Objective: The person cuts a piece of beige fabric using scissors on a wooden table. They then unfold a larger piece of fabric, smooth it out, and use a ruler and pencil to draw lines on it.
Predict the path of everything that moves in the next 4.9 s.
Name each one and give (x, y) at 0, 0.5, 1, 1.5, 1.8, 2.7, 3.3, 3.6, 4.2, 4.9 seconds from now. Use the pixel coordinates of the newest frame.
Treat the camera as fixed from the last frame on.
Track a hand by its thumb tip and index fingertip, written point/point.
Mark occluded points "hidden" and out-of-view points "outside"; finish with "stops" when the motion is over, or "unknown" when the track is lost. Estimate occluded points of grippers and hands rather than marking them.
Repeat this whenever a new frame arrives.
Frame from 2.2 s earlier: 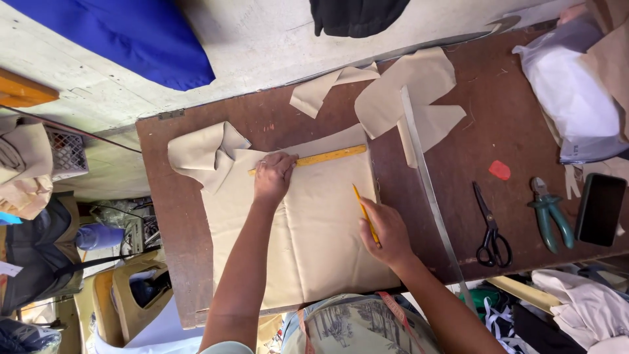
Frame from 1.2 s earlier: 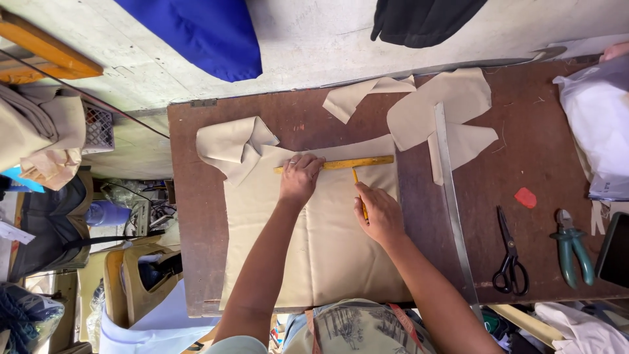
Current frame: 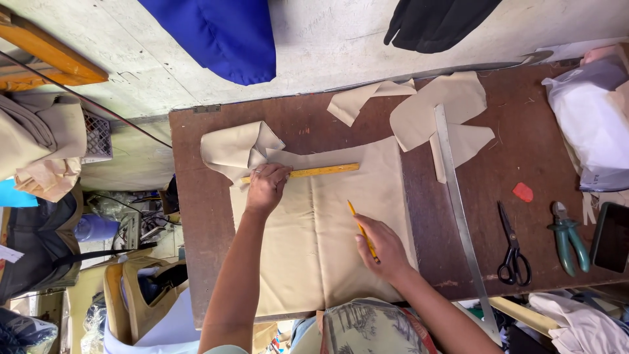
wooden ruler: (301, 173) (300, 172) (300, 172) (280, 174) stops
yellow pencil: (363, 231) (326, 201) (325, 198) (501, 299) (492, 318) (408, 339) (386, 330) stops
metal L-square ruler: (460, 216) (460, 216) (460, 216) (457, 214) (454, 220) (379, 245) (357, 243) stops
left hand: (285, 176)/(291, 170) (286, 175)/(291, 169) (286, 175)/(290, 170) (293, 192)/(283, 171) (291, 190)/(278, 169) (375, 295)/(356, 247) (369, 272)/(351, 215) stops
right hand: (357, 236)/(354, 216) (321, 206)/(322, 188) (324, 201)/(322, 185) (470, 301)/(491, 300) (472, 319)/(480, 321) (388, 345)/(394, 336) (368, 336)/(373, 325) (367, 339)/(372, 325) stops

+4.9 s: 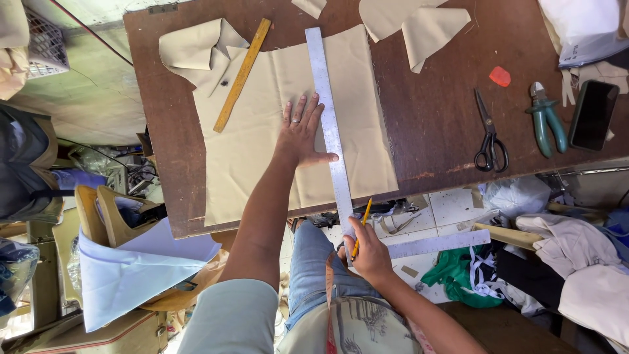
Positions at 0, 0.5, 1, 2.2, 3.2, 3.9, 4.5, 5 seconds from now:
yellow pencil: (362, 228) (362, 229) (372, 166) (377, 245) (322, 247) stops
metal L-square ruler: (333, 148) (333, 149) (334, 154) (337, 159) (292, 173) (293, 169) stops
left hand: (341, 162)/(322, 107) (339, 159)/(321, 104) (339, 160)/(326, 105) (339, 164)/(332, 96) (293, 185)/(278, 121) stops
right hand: (345, 237)/(350, 218) (346, 239)/(350, 219) (364, 169)/(362, 159) (380, 245)/(376, 234) (302, 271)/(313, 260) (303, 271)/(310, 256) stops

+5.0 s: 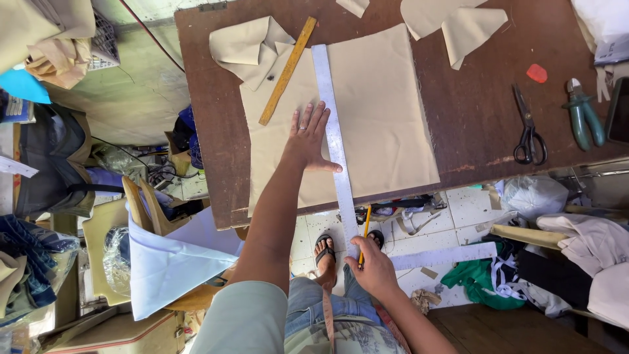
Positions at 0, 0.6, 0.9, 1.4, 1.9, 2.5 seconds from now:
yellow pencil: (365, 235) (365, 235) (376, 221) (345, 95) (343, 79) (371, 231)
left hand: (342, 173)/(327, 110) (342, 172)/(327, 109) (342, 173)/(328, 109) (339, 158)/(328, 104) (331, 138)/(331, 103) (343, 174)/(333, 106)
right hand: (346, 258)/(353, 245) (347, 257)/(353, 243) (369, 241)/(369, 223) (345, 102)/(345, 92) (341, 86)/(341, 80) (347, 254)/(359, 246)

